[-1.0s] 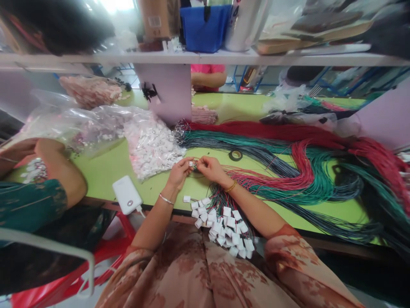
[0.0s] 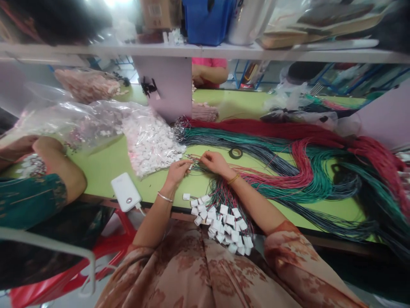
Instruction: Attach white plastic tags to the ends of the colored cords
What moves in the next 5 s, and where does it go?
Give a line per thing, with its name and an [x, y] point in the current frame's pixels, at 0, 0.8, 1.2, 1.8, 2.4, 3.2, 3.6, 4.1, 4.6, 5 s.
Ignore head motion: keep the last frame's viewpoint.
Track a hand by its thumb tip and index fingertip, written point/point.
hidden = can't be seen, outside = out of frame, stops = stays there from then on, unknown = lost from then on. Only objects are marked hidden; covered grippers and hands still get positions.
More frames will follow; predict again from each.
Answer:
thin colored cords: [206, 170] [206, 171] [206, 171] [207, 173] [205, 169] [205, 170] [205, 170] [206, 173] [221, 191] hidden
left hand: [192, 165]/[194, 164] [192, 163]/[190, 161] [192, 162]/[190, 161] [194, 163]/[192, 162] [191, 163]/[189, 163] [191, 161]/[190, 161] [192, 161]/[191, 161] [194, 162]/[194, 162] [237, 220]/[241, 212] [179, 163]/[181, 163]
right hand: [200, 162]/[201, 165] [195, 159]/[196, 161] [200, 161]/[202, 164] [196, 163]/[198, 167] [198, 154]/[199, 155] [198, 160]/[200, 163] [197, 161]/[200, 164] [196, 164]/[200, 168] [192, 174]/[192, 175] [193, 168]/[193, 170]

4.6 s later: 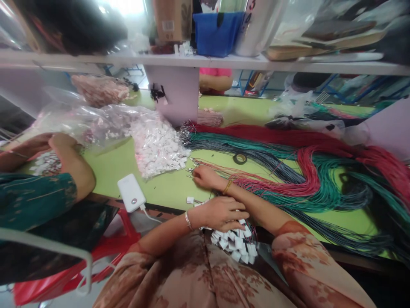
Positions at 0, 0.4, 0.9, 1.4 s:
left hand: [241, 226]/[245, 217] [184, 165]/[186, 166] [192, 161]/[191, 159] [197, 164]/[195, 163]
right hand: [196, 177]/[196, 178] [198, 171]/[198, 173] [201, 165]/[203, 168] [200, 168]/[202, 170]

